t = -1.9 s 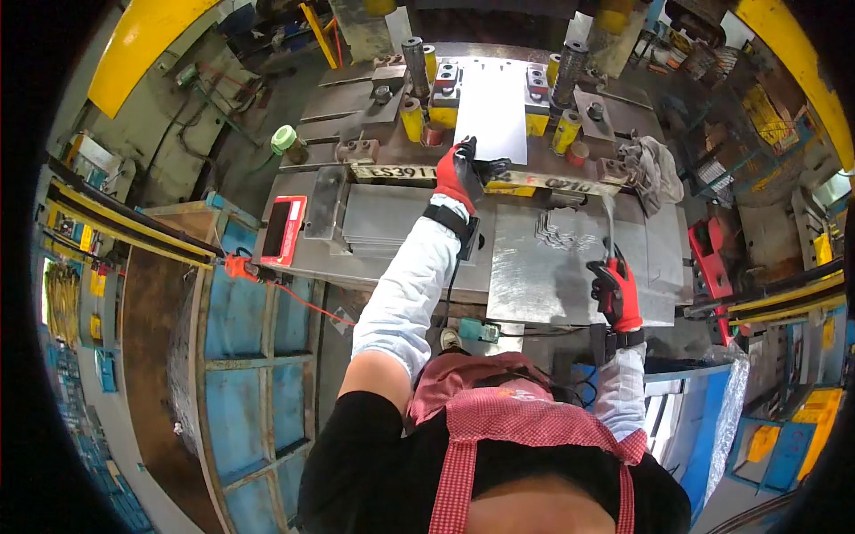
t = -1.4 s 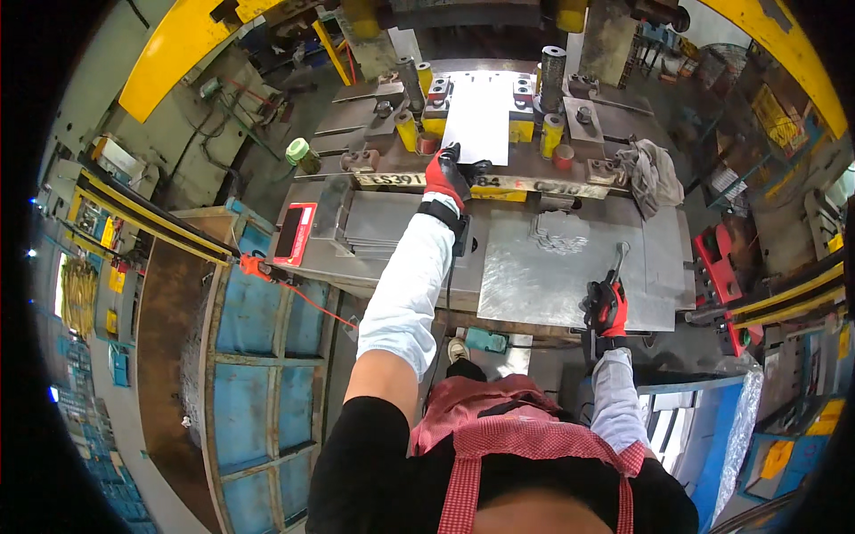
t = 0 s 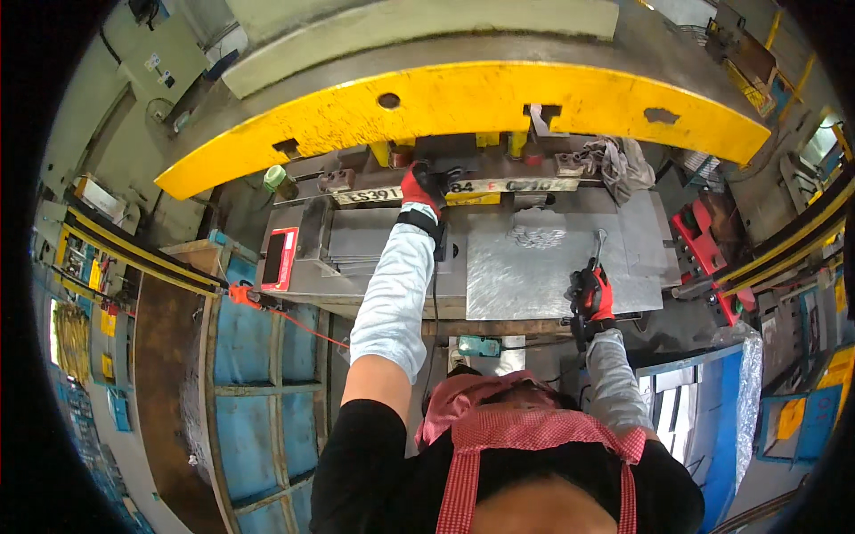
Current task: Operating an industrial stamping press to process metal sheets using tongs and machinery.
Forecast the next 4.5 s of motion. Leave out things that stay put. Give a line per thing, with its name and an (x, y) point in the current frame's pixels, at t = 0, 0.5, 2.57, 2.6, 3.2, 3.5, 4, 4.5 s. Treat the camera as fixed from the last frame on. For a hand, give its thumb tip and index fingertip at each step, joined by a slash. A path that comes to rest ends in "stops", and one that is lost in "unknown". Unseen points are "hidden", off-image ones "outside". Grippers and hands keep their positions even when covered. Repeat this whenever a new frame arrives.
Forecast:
rectangular metal sheet: (442, 133) (442, 134) (441, 114) stops
left hand: (427, 161)/(435, 155) (424, 157)/(431, 151) (406, 307)/(392, 287) (406, 309)/(393, 289) (405, 302)/(394, 281) stops

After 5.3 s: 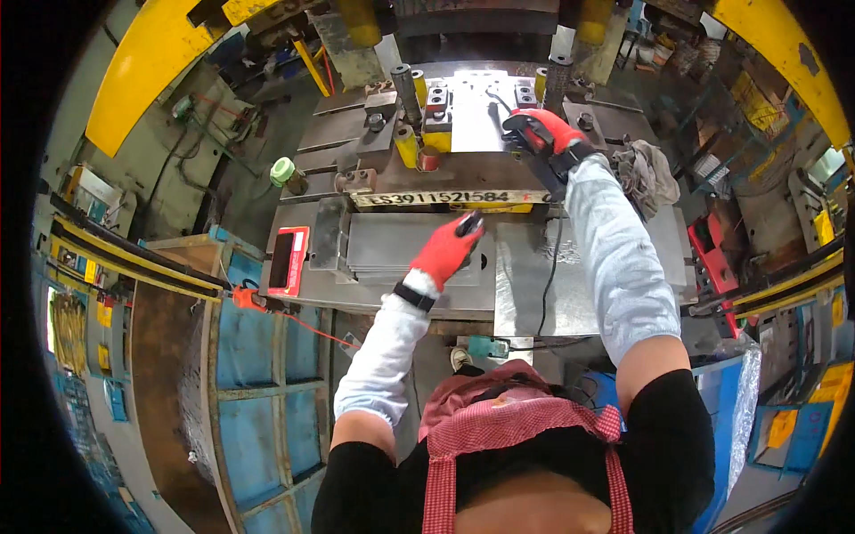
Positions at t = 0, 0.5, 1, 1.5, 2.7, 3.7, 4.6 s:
metal tongs with red handles: (512, 113) (587, 247) (595, 245) (506, 271) (598, 264) stops
rectangular metal sheet: (478, 113) (462, 122) (427, 220) (459, 267) (459, 142) (471, 143) (468, 145)
left hand: (481, 229)/(476, 221) (454, 143)/(472, 140) (384, 201)/(385, 188) (390, 195)/(414, 180) (435, 173)/(462, 174) (434, 173)/(456, 172) (430, 174)/(451, 173)
right hand: (513, 116)/(511, 117) (589, 279)/(584, 261) (591, 291)/(598, 255) (540, 312)/(528, 277) (589, 288)/(587, 277) stops

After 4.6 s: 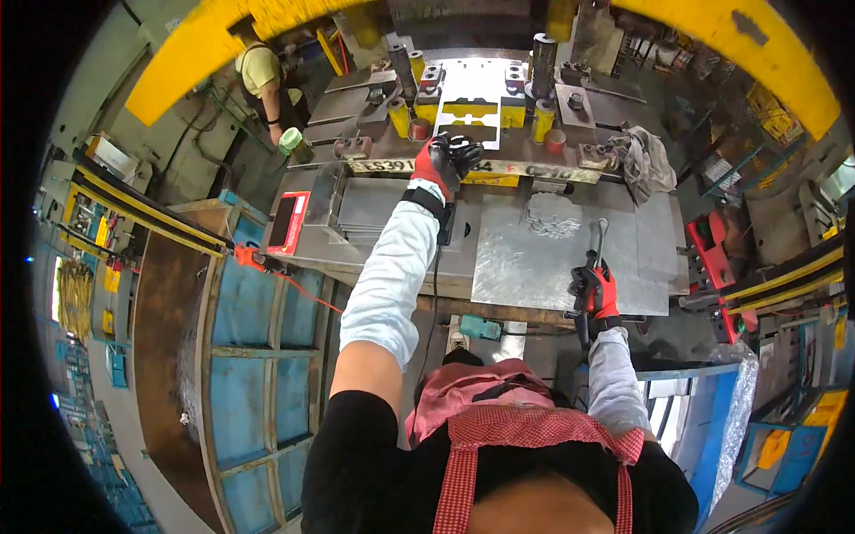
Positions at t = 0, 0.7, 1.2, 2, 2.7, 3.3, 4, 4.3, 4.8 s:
metal tongs with red handles: (598, 247) (515, 112) (555, 121) (603, 223) (463, 201) (457, 205) (529, 220) (518, 231) (488, 284)
rectangular metal sheet: (470, 103) (468, 103) (464, 111) (244, 338) hidden hidden hidden hidden hidden
left hand: (442, 135)/(463, 136) (444, 138)/(471, 141) (439, 156)/(460, 148) (242, 378)/(245, 367) (406, 263)/(428, 267) (423, 243)/(446, 247) (426, 238)/(445, 231) (450, 231)/(472, 223) (440, 226)/(456, 222)
right hand: (587, 269)/(589, 257) (525, 142)/(522, 123) (551, 156)/(551, 140) (597, 251)/(594, 244) (475, 225)/(475, 221) (466, 224)/(464, 223) (537, 259)/(521, 243) (530, 259)/(503, 255) (496, 312)/(484, 301)

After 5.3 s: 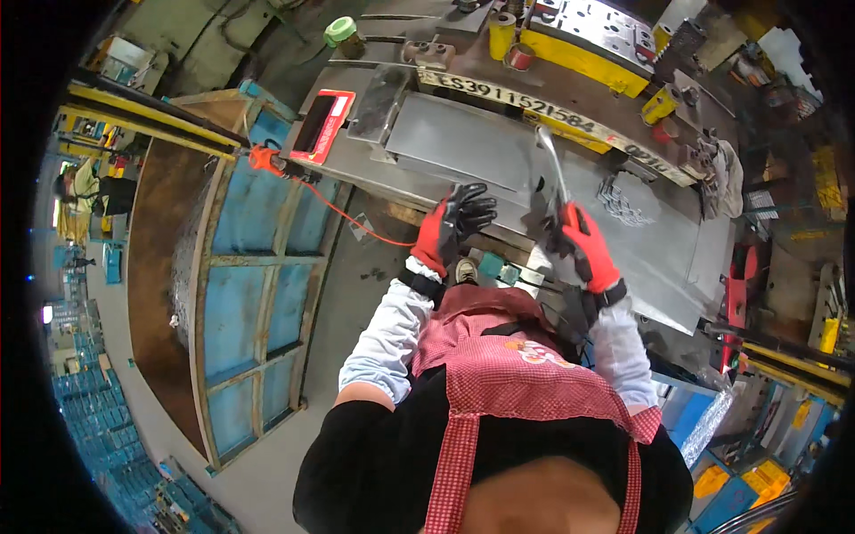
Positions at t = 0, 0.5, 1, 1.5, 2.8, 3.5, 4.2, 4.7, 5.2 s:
metal tongs with red handles: (556, 174) (559, 178) (609, 236) (626, 154) (659, 239) (661, 239) (660, 235) (688, 222) (654, 55)
rectangular metal sheet: (461, 139) (464, 148) (528, 114) (594, 52) (593, 56) (592, 57) (584, 68) (593, 57) (611, 69)
left hand: (454, 190)/(485, 188) (460, 172)/(466, 157) (500, 157)/(522, 131) (562, 51)/(573, 50) (566, 70)/(576, 67) (564, 69)/(575, 66) (551, 72)/(562, 71) (564, 72)/(574, 69) (571, 73)/(586, 78)
right hand: (562, 231)/(564, 206) (571, 243)/(572, 206) (609, 313)/(612, 258) (636, 222)/(638, 187) (647, 259)/(649, 253) (648, 258)/(650, 252) (646, 257)/(650, 249) (664, 256)/(669, 236) (650, 72)/(640, 67)

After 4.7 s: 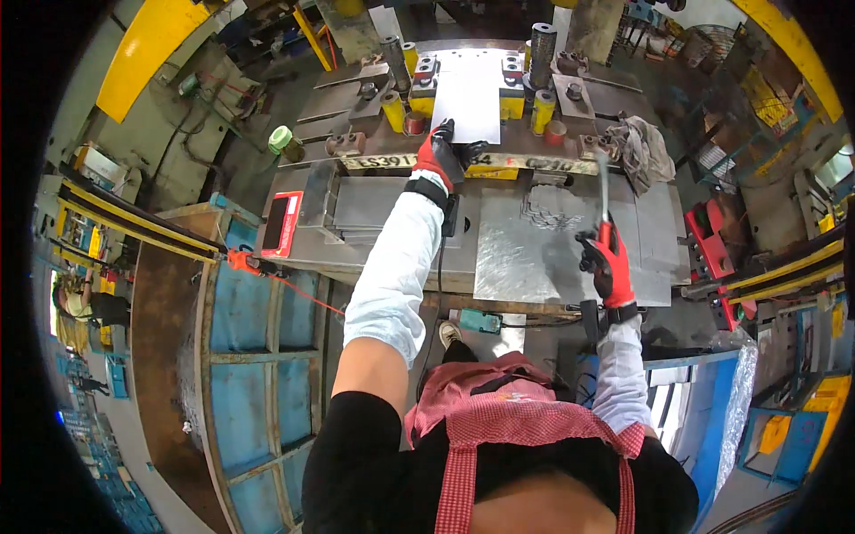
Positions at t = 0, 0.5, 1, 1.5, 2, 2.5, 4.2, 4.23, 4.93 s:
metal tongs with red handles: (604, 200) (515, 72) (583, 237) (598, 238) (608, 246) (610, 247) (577, 161) (559, 138) (592, 213)
rectangular metal sheet: (468, 99) (482, 101) (472, 97) (466, 78) stops
small stamped metal part: hidden (489, 64) (550, 205) hidden hidden hidden hidden hidden hidden
left hand: (450, 121)/(461, 115) (455, 120)/(471, 119) (460, 116)/(475, 116) (448, 91)/(467, 95) (415, 271)/(402, 251) (419, 278)/(412, 253) (430, 277)/(426, 274) (431, 270)/(428, 270) (466, 106)/(482, 105)
right hand: (592, 239)/(593, 221) (515, 89)/(510, 88) (585, 266)/(586, 259) (591, 275)/(592, 274) (599, 274)/(599, 276) (600, 274)/(600, 273) (570, 202)/(576, 177) (559, 184)/(562, 159) (591, 251)/(593, 236)

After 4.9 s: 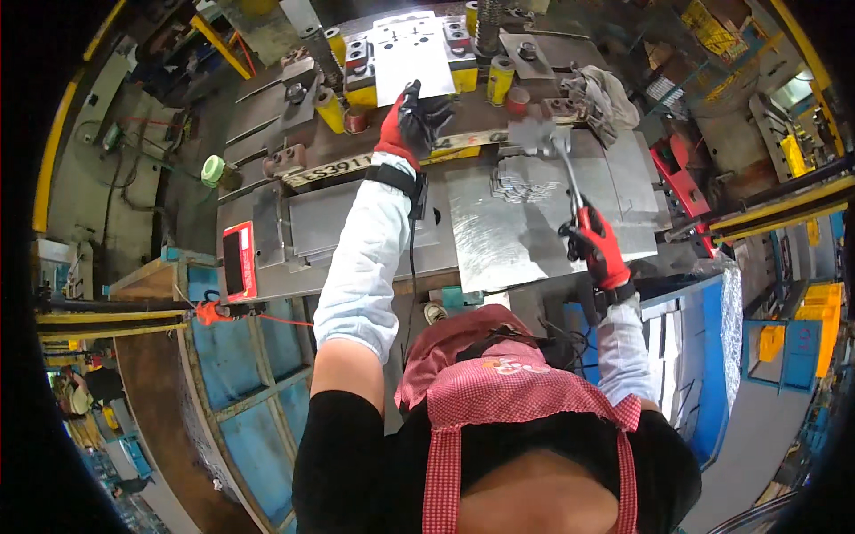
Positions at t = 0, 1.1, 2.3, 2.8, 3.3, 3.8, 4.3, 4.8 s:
metal tongs with red handles: (572, 184) (494, 175) (592, 211) (590, 211) (590, 211) (590, 211) (589, 212) (477, 74)
rectangular metal sheet: (412, 60) (457, 186) (416, 77) (416, 79) (415, 78) (416, 77) (417, 77) (406, 82)
left hand: (411, 88)/(428, 84) (332, 145)/(369, 136) (398, 120)/(426, 115) (392, 118)/(419, 115) (393, 119)/(423, 115) (396, 120)/(422, 116) (393, 117)/(420, 115) (388, 127)/(419, 125)
right hand: (578, 226)/(575, 207) (532, 225)/(517, 189) (586, 236)/(584, 237) (584, 238)/(586, 233) (589, 233)/(587, 237) (585, 236)/(586, 235) (584, 239)/(583, 234) (493, 124)/(492, 93)

